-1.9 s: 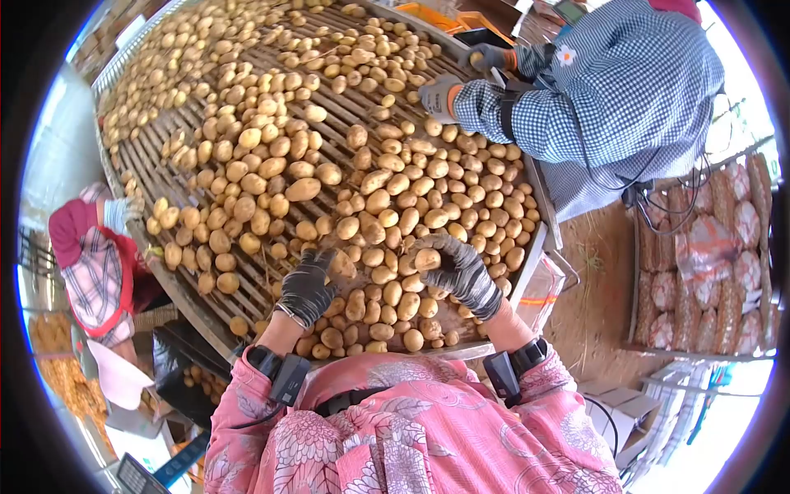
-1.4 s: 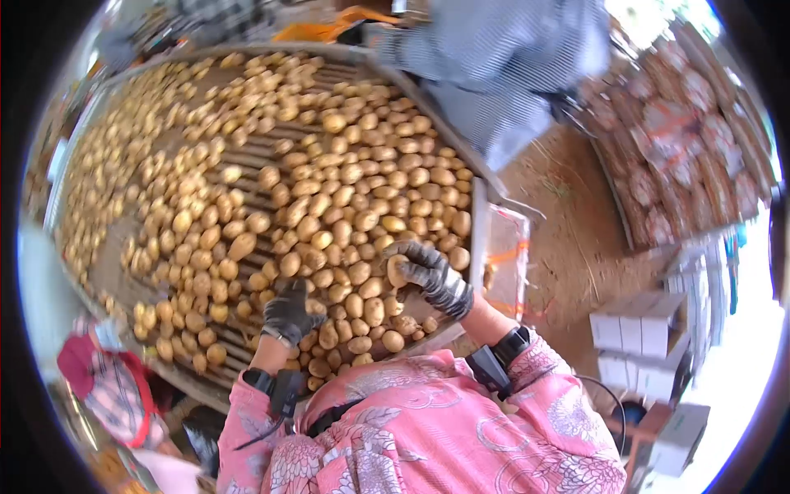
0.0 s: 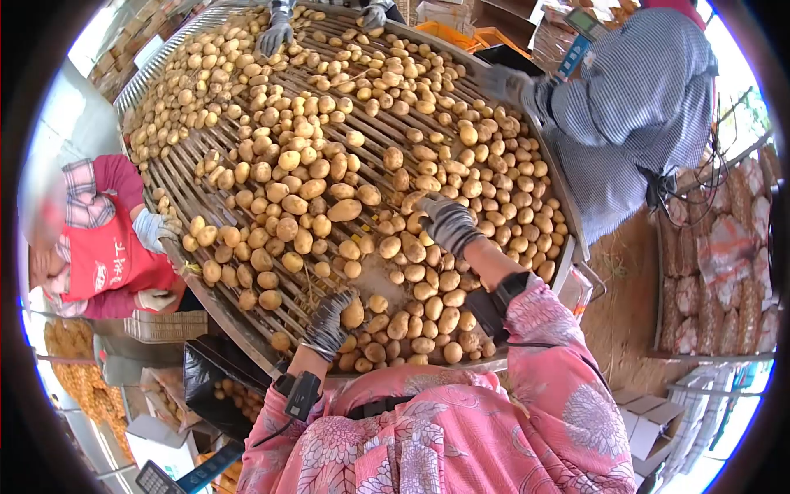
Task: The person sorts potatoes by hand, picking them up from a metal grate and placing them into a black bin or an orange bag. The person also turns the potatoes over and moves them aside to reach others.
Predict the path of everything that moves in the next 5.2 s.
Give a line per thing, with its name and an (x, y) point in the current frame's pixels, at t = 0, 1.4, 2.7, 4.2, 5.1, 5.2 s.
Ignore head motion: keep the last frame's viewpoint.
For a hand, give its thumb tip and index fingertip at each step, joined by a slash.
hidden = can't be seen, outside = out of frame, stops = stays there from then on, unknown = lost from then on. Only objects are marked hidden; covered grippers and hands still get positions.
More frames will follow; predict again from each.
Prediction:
oval yellow potato: (353, 312) (346, 342) (368, 341) hidden hidden hidden
left hand: (345, 291)/(352, 291) (342, 313)/(347, 314) (349, 305)/(377, 297) (317, 364)/(309, 344) (329, 371)/(317, 344) (326, 370)/(314, 343)
right hand: (423, 220)/(419, 205) (460, 301)/(447, 281) (430, 310)/(419, 288) (554, 406)/(558, 401) (395, 301)/(382, 285) (379, 288)/(364, 274)

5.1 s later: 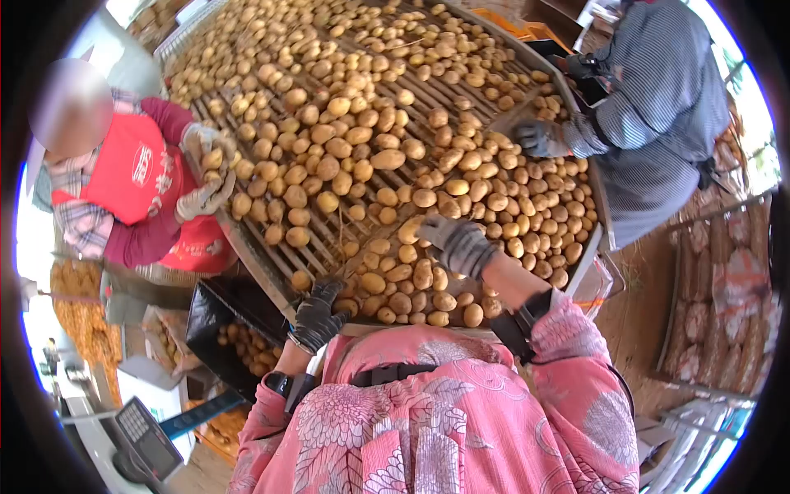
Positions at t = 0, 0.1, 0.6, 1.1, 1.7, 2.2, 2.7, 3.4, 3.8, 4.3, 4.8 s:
large oblong potato: (412, 230) (406, 230) (391, 240) (352, 258) (287, 313) hidden hidden hidden hidden hidden hidden
handful of small potatoes: hidden hidden hidden hidden hidden hidden (397, 251) (396, 245) (397, 239) (407, 240) (394, 266)
left hand: (347, 315)/(340, 285) (344, 314)/(337, 284) (378, 232)/(382, 227) (331, 233)/(357, 239) (287, 317)/(292, 296) (363, 453)/(357, 449) (394, 235)/(401, 226) (394, 218)/(399, 227) (400, 220)/(406, 218) (399, 223)/(409, 218) (391, 244)/(401, 240)
right hand: (428, 248)/(418, 231) (413, 235)/(400, 221) (409, 214)/(403, 209) (461, 213)/(462, 187) (446, 207)/(437, 186) (454, 199)/(446, 180) (444, 219)/(438, 189) (488, 147)/(488, 144) (477, 139)/(480, 133) (445, 204)/(441, 180) (481, 230)/(500, 202)

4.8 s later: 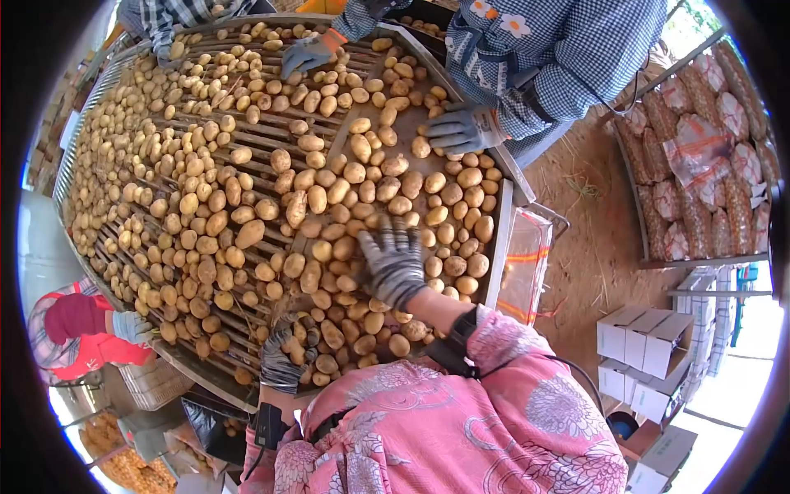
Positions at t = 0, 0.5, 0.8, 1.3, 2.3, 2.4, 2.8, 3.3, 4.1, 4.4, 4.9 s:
handful of small potatoes: (294, 345) (273, 363) (283, 351) (278, 354) (288, 355) (295, 351) (326, 327) (266, 363) (247, 400) (249, 399) (253, 398)
small oval potato: hidden hidden hidden hidden (433, 251) (425, 256) (319, 305) hidden hidden hidden hidden
left hand: (279, 328)/(291, 315) (259, 344)/(270, 334) (265, 333)/(277, 328) (265, 332)/(275, 329) (268, 335)/(282, 325) (283, 334)/(291, 320) (304, 298)/(323, 293) (247, 351)/(264, 342) (225, 390)/(238, 380) (229, 388)/(241, 380) (234, 384)/(250, 378)
right hand: (359, 270)/(367, 227) (401, 216)/(412, 180) (362, 262)/(370, 222) (472, 231)/(478, 215) (438, 255)/(435, 246) (431, 255)/(421, 244) (342, 298)/(325, 276) (398, 291)/(377, 274) (320, 316)/(304, 304) (327, 362)/(326, 353) (297, 363)/(288, 356)

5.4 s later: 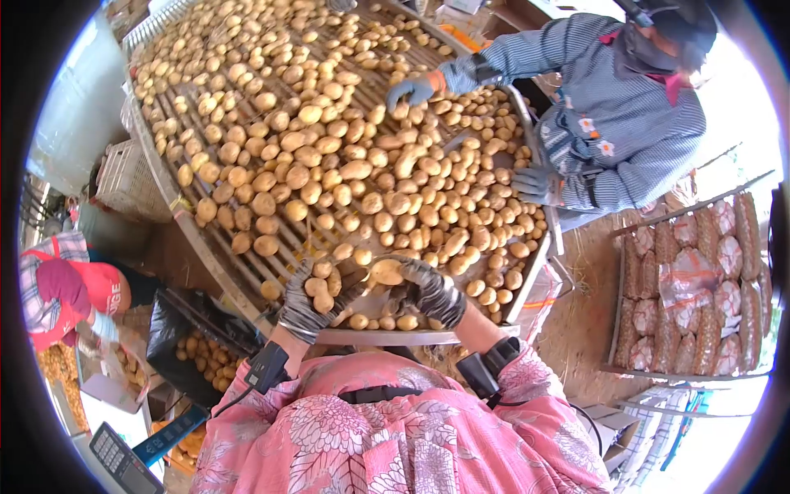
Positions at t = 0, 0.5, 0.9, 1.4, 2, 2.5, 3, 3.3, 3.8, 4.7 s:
handful of small potatoes: (322, 287) (364, 284) (369, 270) (376, 256) (506, 257) (540, 326) hidden hidden hidden hidden
pale yellow potato: (388, 272) (391, 270) (393, 258) (402, 245) (484, 301) (540, 339) hidden hidden hidden hidden
left hand: (325, 269)/(334, 266) (348, 256)/(371, 250) (357, 243)/(374, 241) (371, 221)/(393, 222) (512, 273)/(519, 241) (560, 293)/(550, 289) (377, 242)/(372, 237) (334, 320)/(338, 281) (334, 320)/(332, 276) (334, 278)/(333, 259)
right hand: (402, 269)/(383, 261) (483, 236)/(494, 214) (462, 269)/(458, 243) (479, 255)/(489, 235) (528, 241)/(500, 230) (554, 327)/(548, 308) (545, 458)/(535, 456) (534, 349)/(537, 340) (438, 320)/(443, 310) (439, 298)/(445, 272)

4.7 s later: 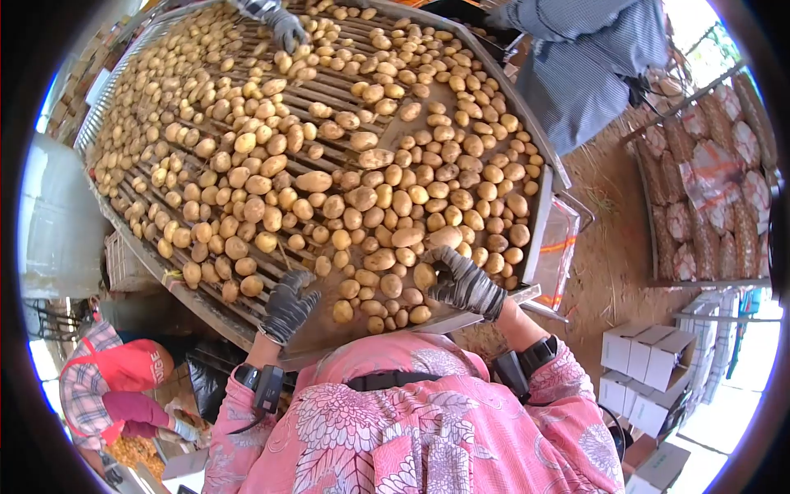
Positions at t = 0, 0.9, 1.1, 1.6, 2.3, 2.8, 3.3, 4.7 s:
left hand: (318, 299)/(312, 279) (325, 287)/(324, 280) (322, 305)/(320, 299) (350, 302)/(349, 293) (297, 330)/(299, 331) (303, 315)/(302, 310) (350, 325)/(334, 300) (271, 263)/(271, 256)
right hand: (427, 291)/(427, 258) (476, 251)/(475, 238) (465, 236)/(465, 208) (443, 276)/(434, 268) (455, 279)/(442, 249) (403, 275)/(372, 263) (372, 221)/(356, 204) (329, 212)/(323, 194)

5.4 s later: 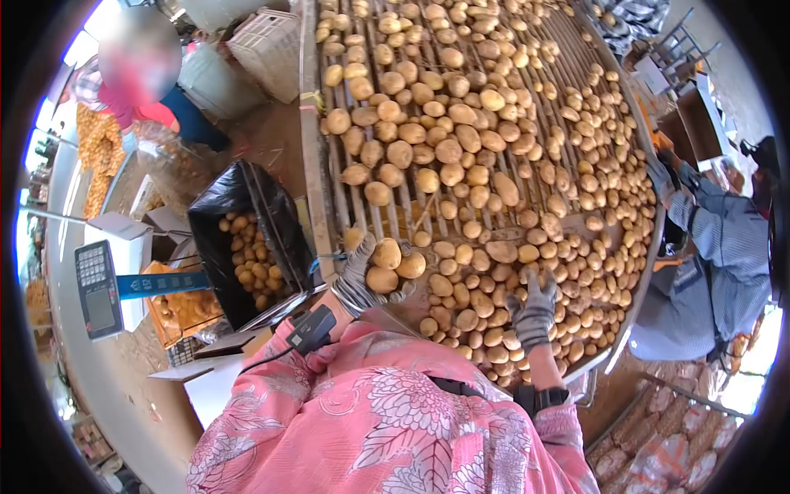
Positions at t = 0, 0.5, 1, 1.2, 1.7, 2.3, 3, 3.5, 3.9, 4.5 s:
handful of large potatoes: (393, 266) (257, 260) hidden hidden hidden hidden hidden hidden hidden hidden
round brown potato: hidden hidden hidden hidden hidden (504, 274) (506, 270) (522, 280) (512, 270) (502, 270)
round brown potato: hidden hidden hidden hidden hidden hidden (583, 256) (539, 271) (523, 252) (513, 250)
oval brown potato: hidden hidden hidden hidden hidden hidden hidden (599, 220) (576, 218) (520, 277)
left hand: (367, 233)/(406, 248) (264, 263)/(253, 243) (492, 266)/(495, 250) (526, 271)/(539, 257) (500, 263)/(521, 248) (523, 268)/(519, 267) (522, 247)/(524, 255) (545, 266)/(545, 270) (522, 227)/(531, 255) (511, 220)/(527, 253)
right hand: (511, 298)/(534, 273) (489, 328)/(496, 301) (556, 309)/(568, 292) (526, 333)/(539, 314) (563, 281)/(566, 266) (584, 265)/(604, 255) (574, 260)/(583, 253) (596, 235)/(605, 221) (569, 222)/(580, 218) (588, 289)/(608, 281)

